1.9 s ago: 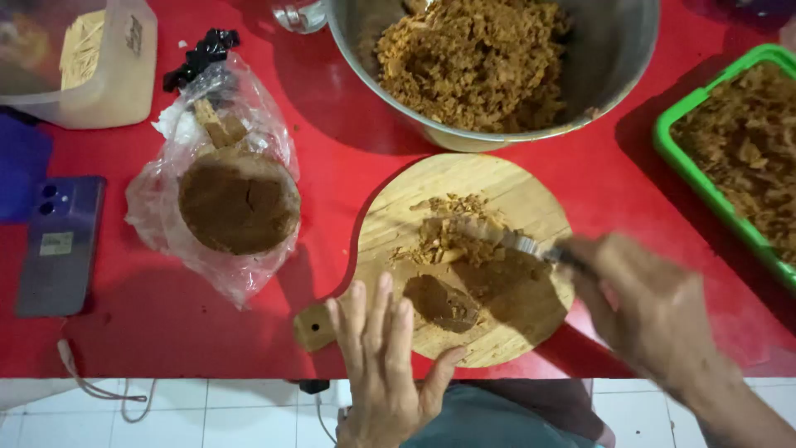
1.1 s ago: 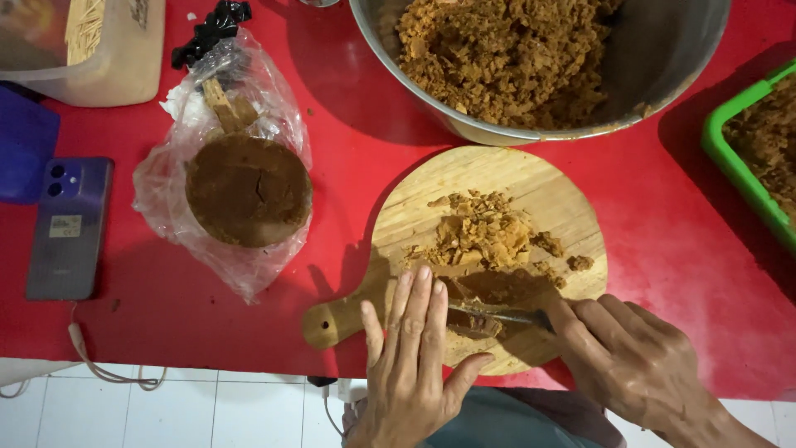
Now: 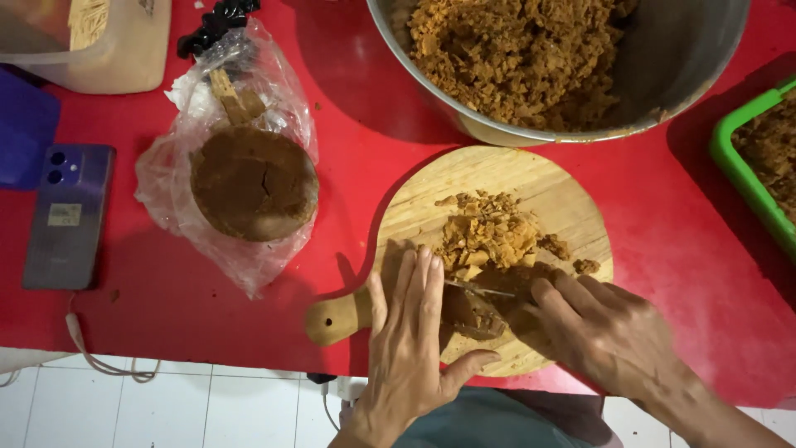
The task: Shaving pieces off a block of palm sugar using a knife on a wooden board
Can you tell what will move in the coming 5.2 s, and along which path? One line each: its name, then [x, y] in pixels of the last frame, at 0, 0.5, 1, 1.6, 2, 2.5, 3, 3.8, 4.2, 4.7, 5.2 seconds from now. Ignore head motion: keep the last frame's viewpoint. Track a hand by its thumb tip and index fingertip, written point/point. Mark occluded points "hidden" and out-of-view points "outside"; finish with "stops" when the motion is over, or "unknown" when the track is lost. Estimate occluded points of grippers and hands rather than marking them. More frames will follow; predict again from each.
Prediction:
knife with black handle: [491, 292] [499, 307] [511, 314] [492, 289] [503, 316] [493, 292] [504, 316] [501, 306] [497, 301] [512, 321] [508, 303]
left hand: [495, 356]/[437, 263] [505, 382]/[431, 281] [516, 410]/[437, 294] [492, 355]/[429, 260] [509, 404]/[429, 302] [488, 349]/[426, 265] [512, 395]/[426, 307] [495, 389]/[429, 288] [500, 378]/[427, 286] [509, 401]/[438, 302] [503, 383]/[441, 283]
right hand: [514, 318]/[539, 301] [527, 332]/[556, 308] [543, 336]/[555, 302] [519, 311]/[534, 299] [542, 336]/[560, 313] [521, 304]/[531, 292] [549, 331]/[561, 310] [541, 319]/[553, 306] [536, 321]/[552, 306] [561, 344]/[575, 334] [548, 326]/[561, 316]

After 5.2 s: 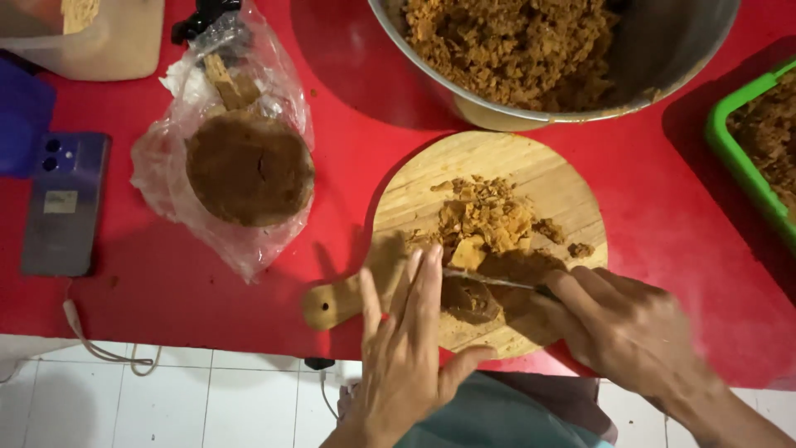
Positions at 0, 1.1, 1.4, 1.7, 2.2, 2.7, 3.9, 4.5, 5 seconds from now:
knife with black handle: [500, 283] [485, 275] [500, 303] [486, 287] [480, 278] [497, 297] [487, 288] [493, 284] [496, 292]
left hand: [494, 358]/[434, 262] [476, 345]/[408, 261] [491, 400]/[418, 311] [485, 364]/[404, 289] [466, 350]/[409, 267] [489, 380]/[419, 290] [467, 368]/[412, 293] [476, 357]/[419, 275] [483, 365]/[426, 279]
right hand: [540, 306]/[552, 296] [514, 292]/[534, 276] [534, 322]/[552, 289] [512, 304]/[553, 288] [520, 289]/[527, 270] [548, 305]/[554, 293] [523, 301]/[531, 272] [523, 298]/[532, 280] [539, 307]/[548, 296]

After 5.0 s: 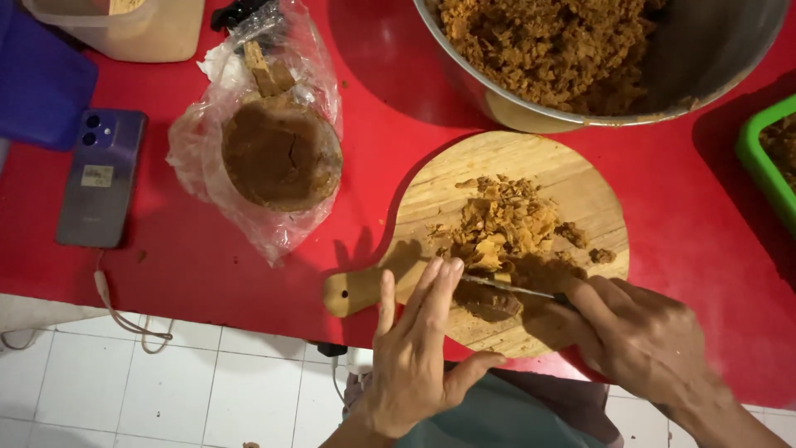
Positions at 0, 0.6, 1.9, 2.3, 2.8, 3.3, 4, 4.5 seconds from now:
left hand: [502, 360]/[450, 272] [505, 381]/[445, 302] [498, 341]/[449, 256] [504, 359]/[453, 273] [514, 367]/[458, 275] [494, 338]/[440, 269] [496, 354]/[439, 284] [517, 381]/[455, 296]
right hand: [558, 308]/[567, 299] [559, 301]/[581, 290] [545, 301]/[570, 302] [561, 315]/[570, 303] [566, 308]/[588, 309] [541, 292]/[562, 285] [550, 296]/[566, 286] [566, 322]/[580, 302]

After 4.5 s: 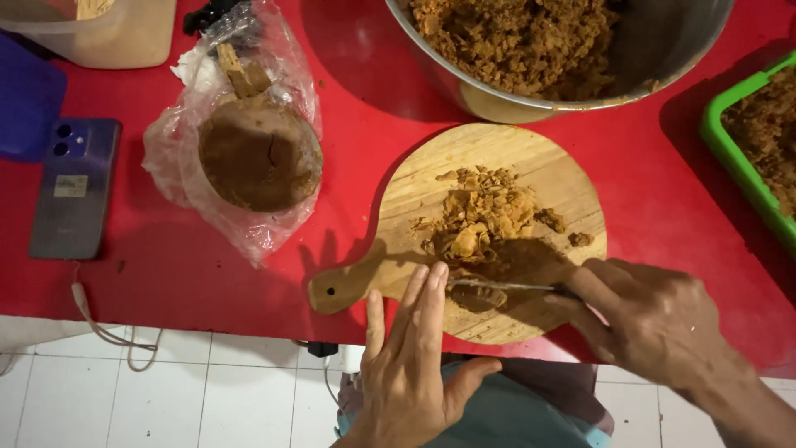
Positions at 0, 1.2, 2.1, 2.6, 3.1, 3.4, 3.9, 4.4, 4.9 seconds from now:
knife with black handle: [510, 286] [514, 265] [520, 272] [511, 261] [506, 266] [512, 268] [511, 273] [520, 286] [505, 272]
left hand: [502, 364]/[438, 285] [512, 321]/[477, 280] [507, 327]/[465, 249] [502, 318]/[444, 233] [494, 322]/[437, 242] [499, 327]/[452, 253] [491, 331]/[442, 252] [513, 359]/[443, 276] [502, 335]/[435, 263]
right hand: [549, 305]/[561, 285] [556, 292]/[564, 275] [549, 294]/[563, 290] [529, 281]/[552, 281] [536, 282]/[556, 289] [554, 284]/[564, 283] [535, 289]/[551, 284] [553, 301]/[571, 293] [533, 290]/[559, 290]

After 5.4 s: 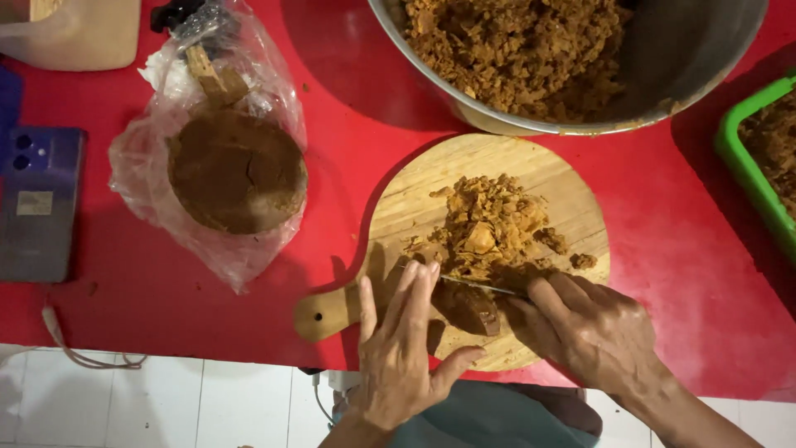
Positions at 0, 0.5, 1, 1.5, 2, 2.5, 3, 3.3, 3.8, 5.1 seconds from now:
knife with black handle: [490, 287] [511, 327] [512, 298] [492, 289] [504, 306] [512, 314] [493, 290] [489, 290] [511, 318] [514, 321]
left hand: [482, 352]/[426, 275] [497, 410]/[441, 326] [499, 365]/[453, 277] [477, 351]/[427, 276] [488, 401]/[432, 320] [487, 413]/[437, 340] [474, 364]/[419, 297] [462, 353]/[417, 280] [485, 401]/[434, 325] [495, 387]/[446, 301]
right hand: [506, 304]/[523, 288] [547, 343]/[567, 339] [537, 320]/[544, 293] [517, 309]/[540, 296] [541, 315]/[575, 302] [546, 321]/[573, 297] [530, 295]/[559, 293] [520, 301]/[544, 295] [548, 334]/[559, 306] [541, 346]/[557, 337]

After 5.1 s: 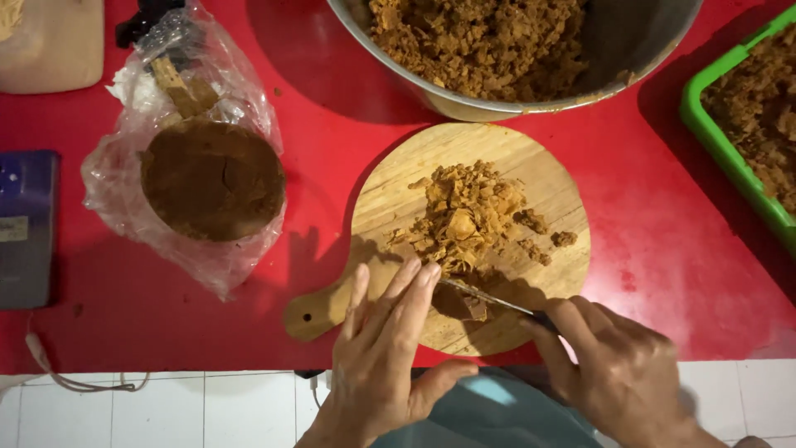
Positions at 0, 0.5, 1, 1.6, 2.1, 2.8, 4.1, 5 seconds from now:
knife with black handle: [498, 301] [489, 285] [491, 297] [503, 305] [491, 313] [475, 279] [494, 296] [491, 292]
left hand: [482, 366]/[426, 285] [475, 339]/[431, 247] [471, 357]/[425, 268] [482, 385]/[424, 301] [467, 377]/[409, 308] [463, 337]/[406, 270] [470, 375]/[416, 297] [471, 354]/[421, 278]
right hand: [527, 324]/[542, 314] [515, 304]/[535, 306] [517, 318]/[544, 323] [538, 318]/[558, 316] [552, 310]/[571, 334] [509, 293]/[533, 292] [536, 309]/[553, 308] [525, 305]/[547, 308]

